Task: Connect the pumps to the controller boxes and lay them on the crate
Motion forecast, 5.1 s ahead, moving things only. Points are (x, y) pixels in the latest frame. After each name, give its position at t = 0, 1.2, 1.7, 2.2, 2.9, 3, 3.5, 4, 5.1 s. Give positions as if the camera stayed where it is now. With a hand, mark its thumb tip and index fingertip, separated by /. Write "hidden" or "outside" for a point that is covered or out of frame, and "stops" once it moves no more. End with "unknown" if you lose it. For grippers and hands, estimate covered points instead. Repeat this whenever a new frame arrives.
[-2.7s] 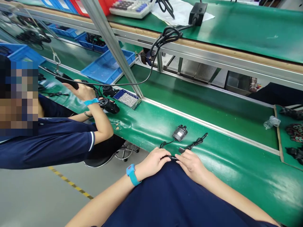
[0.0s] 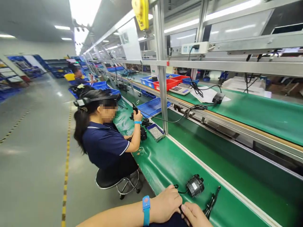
left hand: (181, 211)/(177, 208) outside/(162, 216) unknown
right hand: (181, 205)/(182, 218) (198, 197)/(190, 186) unknown

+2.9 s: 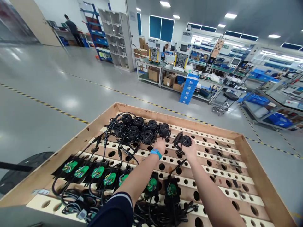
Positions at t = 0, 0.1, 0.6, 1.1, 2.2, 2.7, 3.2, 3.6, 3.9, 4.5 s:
black pump with cable: (184, 141) (182, 139) (164, 136) (161, 139) (162, 141) stops
black controller box with green circuit board: (172, 189) (172, 189) (172, 189) (172, 189) (174, 204) (173, 192) (168, 185) (169, 186) (170, 189) (168, 189)
left hand: (162, 143)/(164, 139) (162, 142)/(163, 138) (155, 141)/(154, 132) (153, 144)/(152, 136) (179, 163)/(175, 166) (168, 160)/(166, 150) (172, 191)/(169, 171) (171, 198)/(173, 176) (168, 199)/(174, 179) (161, 202)/(171, 184)
right hand: (180, 143)/(187, 138) (178, 143)/(185, 138) (161, 142)/(165, 135) (159, 145)/(164, 135) (180, 208)/(177, 208) (186, 202)/(180, 196) (173, 185)/(170, 187) outside outside/(197, 226) (173, 198)/(175, 185)

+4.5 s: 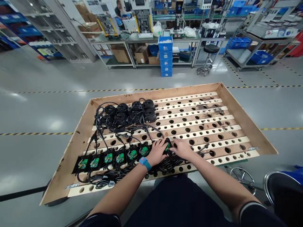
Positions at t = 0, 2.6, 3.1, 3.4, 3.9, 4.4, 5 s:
left hand: (165, 156)/(168, 143) outside outside outside outside outside outside

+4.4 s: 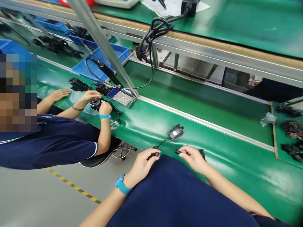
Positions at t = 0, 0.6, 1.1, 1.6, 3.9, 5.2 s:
black controller box with green circuit board: (202, 153) (202, 153) (202, 153) (202, 153) hidden (134, 181)
left hand: (158, 155)/(161, 154) (162, 163)/(165, 159) (166, 165)/(167, 164) (170, 166)/(171, 165) unknown
right hand: (180, 153)/(179, 154) (170, 165)/(170, 164) (174, 167)/(174, 167) (178, 169)/(175, 169) unknown

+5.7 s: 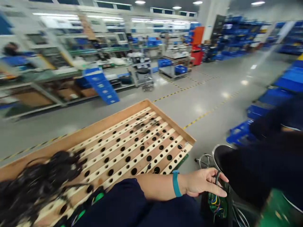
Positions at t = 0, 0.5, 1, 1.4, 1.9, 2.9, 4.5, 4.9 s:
black pump with cable: outside (190, 138) (114, 116) (100, 133) (101, 135) (102, 139) (97, 139) (97, 139)
black controller box with green circuit board: (218, 203) (132, 179) (122, 192) (120, 192) (121, 193) (127, 190) (118, 179) (107, 181)
left hand: (230, 203)/(228, 185) (127, 167)/(133, 150) (115, 180)/(119, 177) (115, 187)/(115, 183) (117, 188)/(118, 186) (124, 183)/(123, 183) (108, 172)/(117, 171) (105, 176)/(106, 174)

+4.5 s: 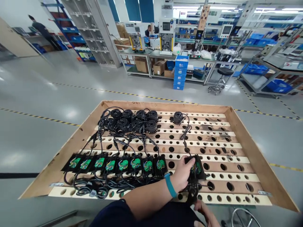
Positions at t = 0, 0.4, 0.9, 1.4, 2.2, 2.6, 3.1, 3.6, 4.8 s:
black controller box with green circuit board: (196, 168) (178, 157) (177, 163) (177, 165) (176, 165) (176, 164) (176, 163) (175, 163) (174, 165)
left hand: (195, 158)/(191, 158) (179, 153)/(178, 151) (178, 162)/(173, 151) (179, 173)/(178, 156) (180, 174)/(178, 156) (179, 172)/(178, 155) (177, 169)/(176, 154) (178, 168)/(175, 153) (172, 181)/(169, 176)
right hand: (191, 217)/(190, 205) (196, 206)/(191, 196) (188, 143)/(189, 147) (183, 130)/(185, 130) (173, 117)/(179, 113) (179, 120)/(175, 109) (200, 196)/(195, 178) (185, 195)/(180, 175) (179, 181)/(178, 181)

